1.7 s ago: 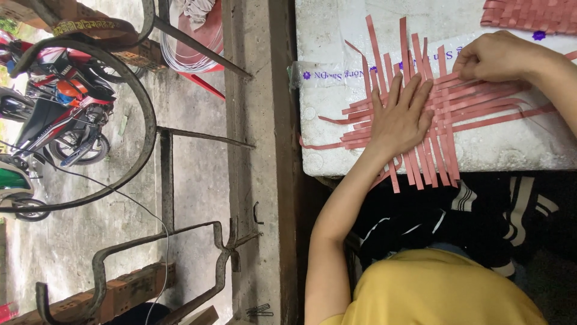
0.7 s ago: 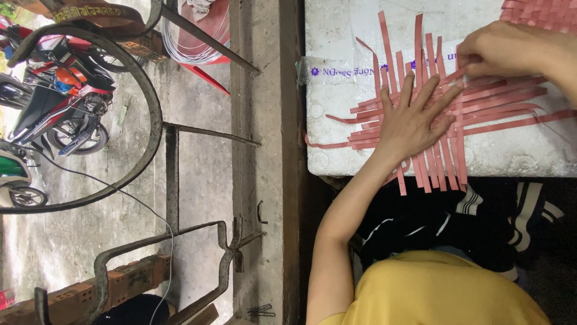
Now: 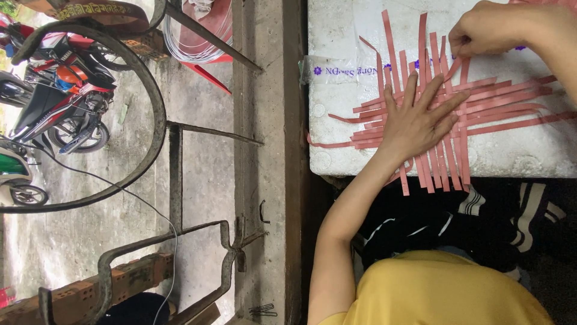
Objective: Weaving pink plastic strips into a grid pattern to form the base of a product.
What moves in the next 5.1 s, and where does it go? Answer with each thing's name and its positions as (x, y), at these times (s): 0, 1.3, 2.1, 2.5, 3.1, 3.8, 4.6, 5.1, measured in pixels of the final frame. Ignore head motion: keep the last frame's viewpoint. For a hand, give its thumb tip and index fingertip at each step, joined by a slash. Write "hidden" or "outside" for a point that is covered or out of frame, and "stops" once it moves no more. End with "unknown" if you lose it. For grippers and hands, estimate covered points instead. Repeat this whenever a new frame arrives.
left hand: (458, 120)/(465, 89) (457, 122)/(466, 93) (455, 122)/(460, 91) (442, 109)/(413, 86) (437, 106)/(413, 85) (442, 109)/(427, 80) (443, 110)/(429, 80) (457, 67)/(441, 54)
right hand: (462, 53)/(465, 59) (468, 76)/(476, 80) (471, 77)/(469, 84) (466, 76)/(457, 71) (472, 75)/(473, 85) (459, 83)/(462, 82) (478, 149)/(488, 141) (478, 153)/(477, 127)

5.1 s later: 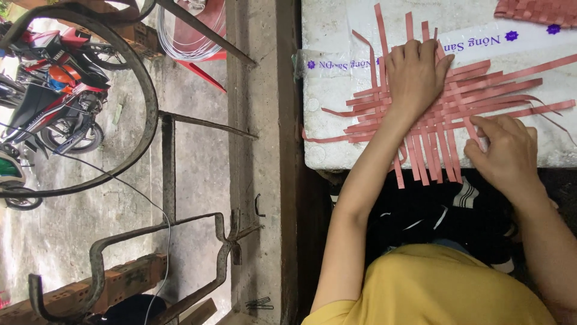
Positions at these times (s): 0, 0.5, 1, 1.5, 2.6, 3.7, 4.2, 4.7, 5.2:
left hand: (450, 57)/(434, 45) (455, 60)/(444, 60) (449, 59)/(441, 60) (448, 57)/(439, 64) (440, 60)/(434, 57) (449, 55)/(437, 43) (370, 140)/(366, 103) (374, 145)/(370, 103) (379, 145)/(374, 103)
right hand: (472, 144)/(471, 118) (463, 144)/(465, 121) (473, 140)/(483, 134) (480, 137)/(483, 127) (461, 135)/(461, 134) (455, 135)/(455, 107) (457, 136)/(450, 102) stops

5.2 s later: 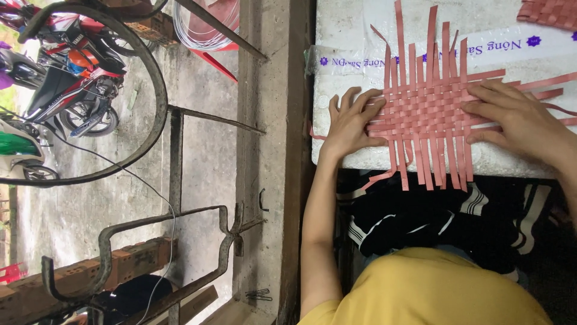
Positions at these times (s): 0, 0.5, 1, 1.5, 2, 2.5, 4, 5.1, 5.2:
left hand: (387, 145)/(385, 102) (391, 146)/(385, 102) (384, 143)/(378, 124) (386, 146)/(376, 113) (388, 146)/(388, 116) (389, 145)/(386, 117) (372, 120)/(370, 115) (379, 115)/(383, 121) (379, 115)/(383, 122)

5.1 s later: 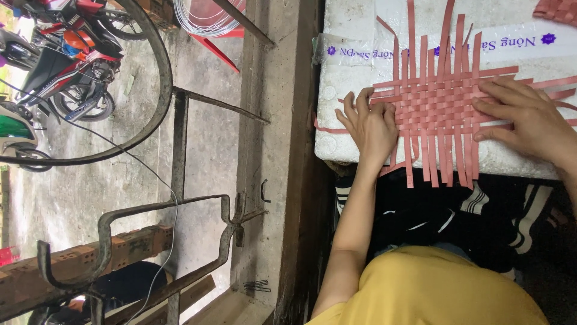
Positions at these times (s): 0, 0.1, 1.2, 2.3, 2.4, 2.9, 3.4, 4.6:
left hand: (387, 109)/(390, 115) (387, 109)/(390, 115) (388, 145)/(392, 110) (413, 98)/(418, 80) (421, 94)/(419, 81) (424, 94)/(414, 86) (418, 99)/(431, 79) (439, 91)/(437, 68)
right hand: (480, 139)/(475, 104) (480, 140)/(475, 104) (475, 140)/(475, 104) (468, 137)/(481, 72) (466, 137)/(481, 71) (467, 136)/(476, 77) (471, 135)/(464, 80) (469, 139)/(465, 87)

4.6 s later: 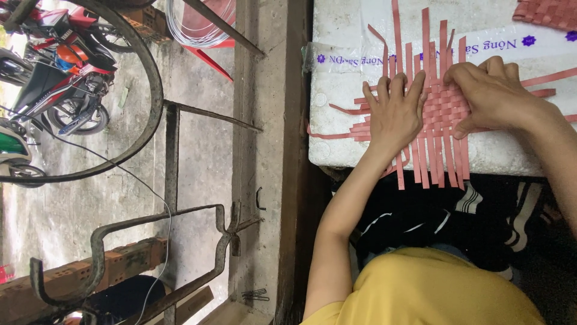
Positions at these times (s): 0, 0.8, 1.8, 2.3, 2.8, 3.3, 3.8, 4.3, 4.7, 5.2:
left hand: (424, 95)/(421, 73) (420, 95)/(417, 81) (415, 134)/(412, 91) (405, 140)/(412, 93) (407, 141)/(411, 93) (391, 137)/(410, 95) (389, 141)/(406, 100) (390, 134)/(406, 98) (445, 108)/(439, 72) (456, 115)/(449, 74)
right hand: (456, 140)/(449, 91) (455, 139)/(450, 93) (452, 141)/(448, 99) (452, 143)/(455, 106) (435, 141)/(451, 103) (434, 139)/(451, 109) (417, 142)/(444, 105) (417, 138)/(441, 100) (473, 99)/(460, 88) (473, 138)/(472, 109)

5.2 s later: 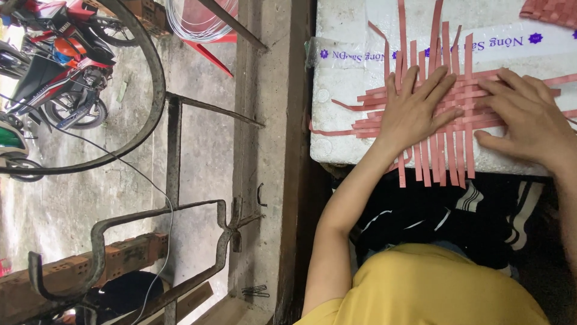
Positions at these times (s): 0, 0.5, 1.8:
left hand: (461, 114)/(454, 73) (467, 127)/(455, 72) (473, 133)/(469, 72)
right hand: (478, 137)/(477, 108) (476, 135)/(479, 100) (463, 61)/(471, 60)

